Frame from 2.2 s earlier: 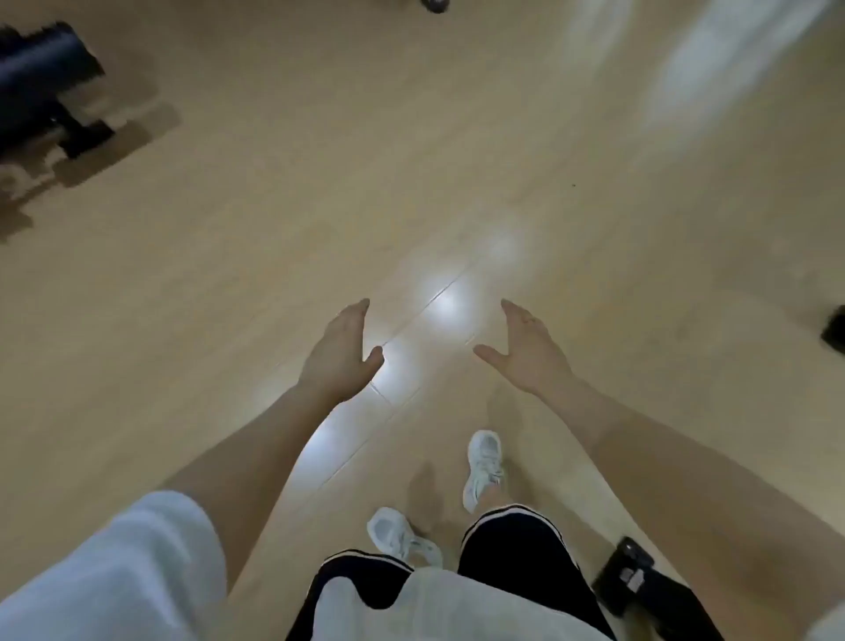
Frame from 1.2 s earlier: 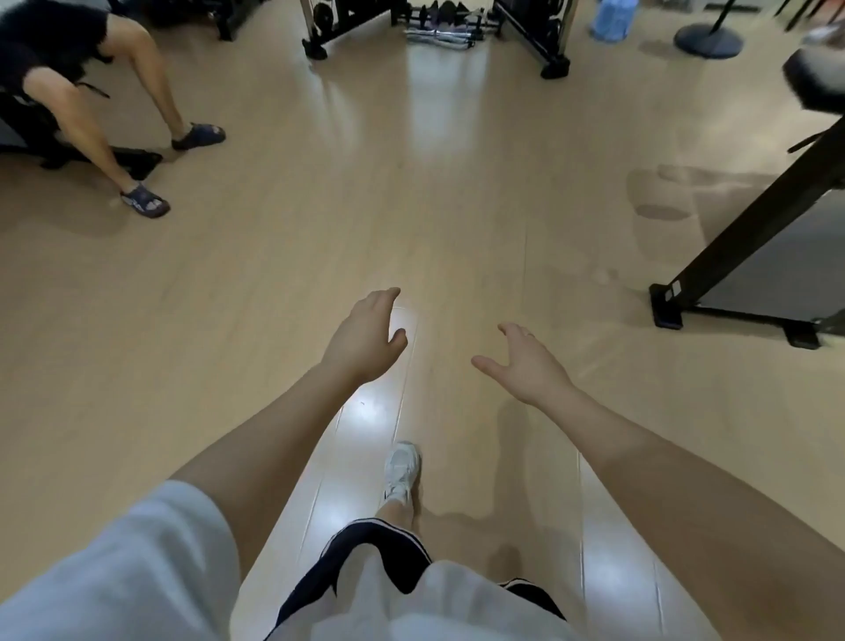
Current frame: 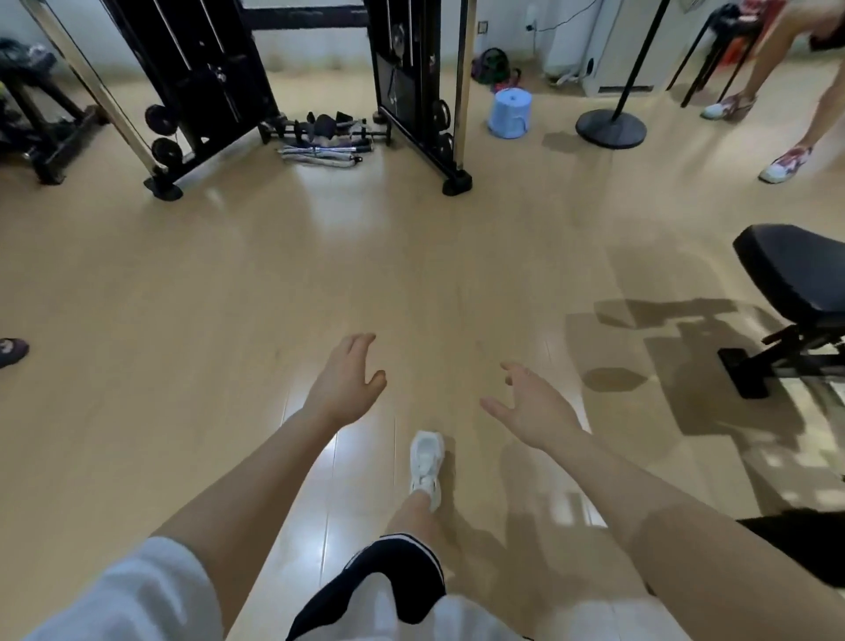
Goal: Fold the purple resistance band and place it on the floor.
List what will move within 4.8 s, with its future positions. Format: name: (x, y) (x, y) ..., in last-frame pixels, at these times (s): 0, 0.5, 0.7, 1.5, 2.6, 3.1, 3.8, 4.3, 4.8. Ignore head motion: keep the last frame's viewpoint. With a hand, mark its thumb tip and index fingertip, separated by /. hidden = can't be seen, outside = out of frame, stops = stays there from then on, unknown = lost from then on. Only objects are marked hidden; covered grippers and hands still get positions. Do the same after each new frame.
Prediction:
purple resistance band: hidden hidden (495, 71) (495, 71) (495, 71) (495, 71) (495, 71) (480, 63) (493, 33)
left hand: (380, 368)/(370, 331) (490, 159)/(489, 144) (521, 112)/(520, 99) outside outside outside (468, 58)/(463, 59) (468, 55)/(465, 54) (491, 21)/(487, 12)
right hand: (480, 394)/(502, 358) (539, 170)/(554, 163) (559, 127)/(572, 123) outside outside outside (483, 66)/(481, 69) (482, 60)/(481, 60) (494, 17)/(493, 14)

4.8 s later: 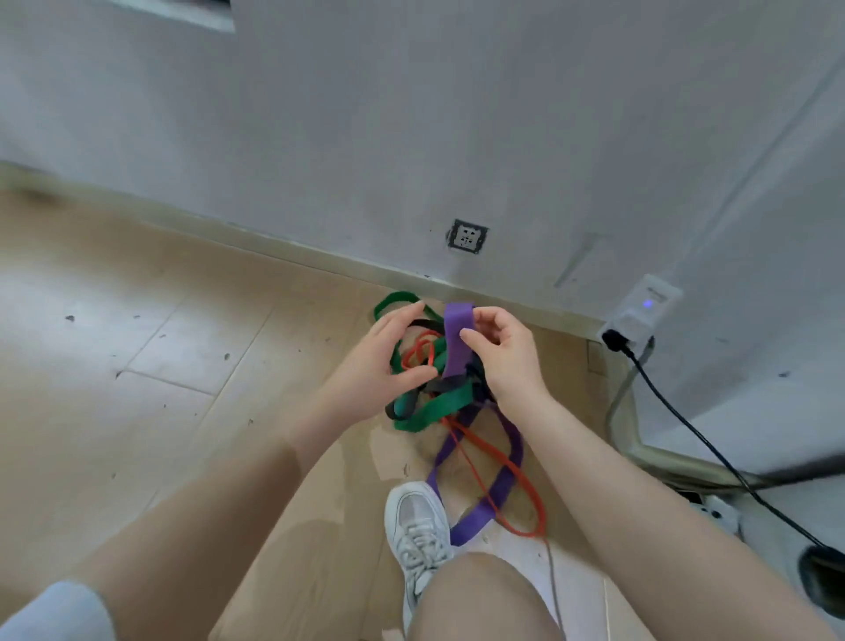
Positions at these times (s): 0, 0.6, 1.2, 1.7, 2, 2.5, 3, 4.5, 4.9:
purple resistance band: (458, 346) (453, 327) (443, 284) (437, 284) (412, 308) (408, 288) (428, 240) (404, 423) (393, 407)
black resistance band: (442, 383) (414, 474) (389, 478) (398, 438) (401, 451) (422, 425) (430, 417) (348, 586) (348, 586)
orange resistance band: (475, 449) (475, 449) (443, 571) (437, 550) (441, 563) (468, 571) (451, 559) (425, 558) (425, 558)
left hand: (433, 368)/(425, 301) (493, 288)/(505, 241) (459, 167)/(413, 150) (432, 351)/(436, 328) (422, 276)/(429, 262) (422, 201)/(439, 198) (383, 337)/(408, 315) (430, 403)/(453, 410) (390, 306)/(399, 311)
right hand: (462, 330)/(462, 314) (528, 262)/(529, 233) (452, 313)/(450, 300) (480, 216)/(459, 219) (496, 264)/(458, 267) (429, 334)/(403, 332) (498, 197)/(472, 192) (433, 323)/(416, 304) (387, 444)/(416, 349)

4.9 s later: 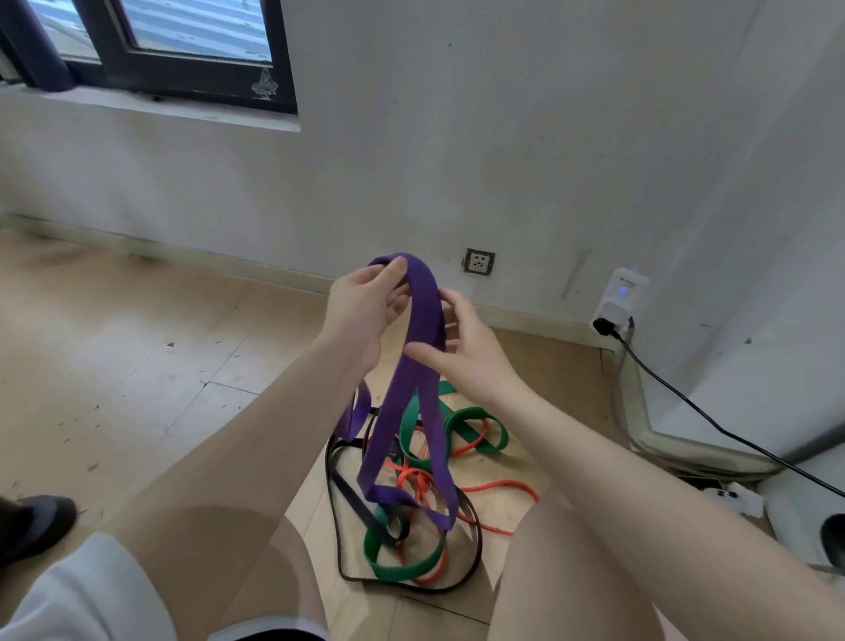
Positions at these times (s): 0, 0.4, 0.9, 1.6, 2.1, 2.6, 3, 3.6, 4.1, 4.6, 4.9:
purple resistance band: (417, 377) (412, 388) (420, 373) (418, 321) (434, 382) (464, 377) (469, 394) (451, 368) (468, 356) (475, 339) (483, 347)
left hand: (403, 263)/(408, 267) (402, 297)/(420, 303) (440, 348)/(410, 310) (417, 216)/(427, 180) (400, 287)/(416, 247) (466, 276)/(465, 246) (469, 294)/(475, 264) (472, 298)/(461, 284) (480, 274)/(468, 264) (489, 254)/(479, 241) (501, 259)/(479, 252)
right hand: (403, 339)/(420, 291) (411, 299)/(419, 286) (453, 296)/(452, 284) (434, 266)/(444, 258) (466, 262)/(479, 251) (482, 287)/(492, 269) (483, 270)/(494, 256) (455, 276)/(474, 264) (500, 303)/(496, 287) (491, 298)/(486, 290) (464, 325)/(478, 297)

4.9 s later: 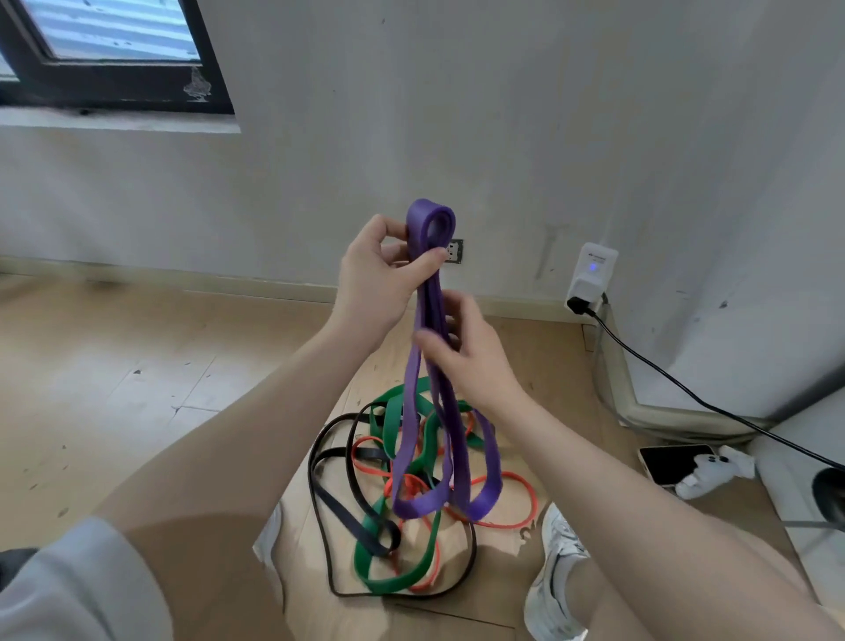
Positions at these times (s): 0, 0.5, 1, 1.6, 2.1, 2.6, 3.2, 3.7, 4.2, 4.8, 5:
purple resistance band: (436, 350) (432, 329) (435, 325) (418, 342) (425, 348) (439, 348) stops
left hand: (443, 253)/(419, 247) (383, 229)/(365, 235) (354, 298)/(361, 311) (362, 334)/(347, 332) (424, 345)/(429, 325) (421, 342)/(428, 331) (420, 345)/(425, 327) (419, 346)/(426, 326) (418, 350)/(426, 335) stops
right hand: (413, 329)/(427, 295) (448, 379)/(451, 355) (481, 322)/(468, 315) (439, 328)/(434, 325) (431, 348)/(431, 334) (488, 368)/(485, 368) (508, 335)/(514, 337) (499, 350)/(501, 350) (522, 365)/(520, 369) (530, 362)/(521, 349) (529, 362)/(522, 355)

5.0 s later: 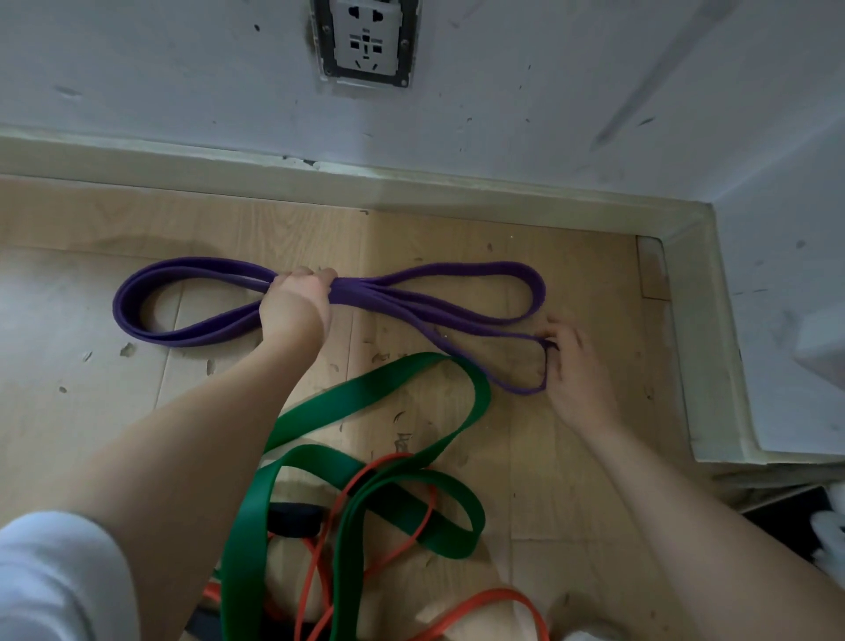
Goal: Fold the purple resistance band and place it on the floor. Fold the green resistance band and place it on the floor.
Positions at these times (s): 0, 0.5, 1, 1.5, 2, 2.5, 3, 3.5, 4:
purple resistance band: (354, 293) (352, 288) (351, 286) (350, 286) (340, 311) stops
green resistance band: (359, 476) (359, 476) (359, 476) (359, 476) (363, 473) outside hidden hidden hidden
left hand: (308, 312)/(326, 279) (314, 302)/(325, 276) (312, 291)/(321, 257) (320, 285)/(324, 260) (337, 347)/(338, 321) (324, 638)/(272, 407) unknown
right hand: (551, 350)/(536, 327) (483, 345)/(501, 287) (488, 369)/(487, 307) (526, 327)/(505, 301) (469, 371)/(489, 350) (487, 553)/(461, 465) unknown

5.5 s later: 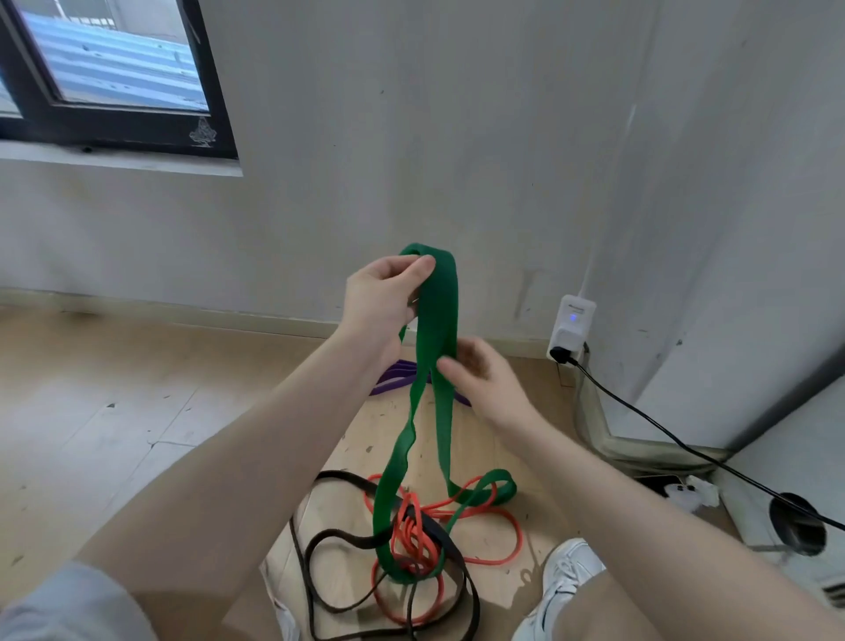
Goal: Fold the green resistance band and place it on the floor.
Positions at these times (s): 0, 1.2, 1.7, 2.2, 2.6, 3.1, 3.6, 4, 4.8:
green resistance band: (433, 370) (435, 382) (441, 384) (437, 404) (419, 370) (432, 363) (417, 395) (406, 380) (419, 404)
black resistance band: (370, 555) (370, 555) (370, 555) (370, 555) (389, 551) (398, 546) (404, 575) (394, 571) (406, 579)
left hand: (430, 263)/(428, 262) (430, 286)/(437, 279) (436, 322)/(441, 309) (420, 287)/(422, 289) (406, 303)/(427, 314) (427, 311)/(436, 301) (411, 333)/(406, 331) (391, 321)/(395, 318) (396, 368)/(396, 362)
right hand: (436, 360)/(436, 342) (454, 258)/(442, 252) (457, 258)/(460, 259) (441, 381)/(439, 371) (427, 264)/(414, 266) (460, 247)/(435, 261) (393, 434)/(424, 402) (406, 388)/(421, 357) (437, 370)/(436, 361)

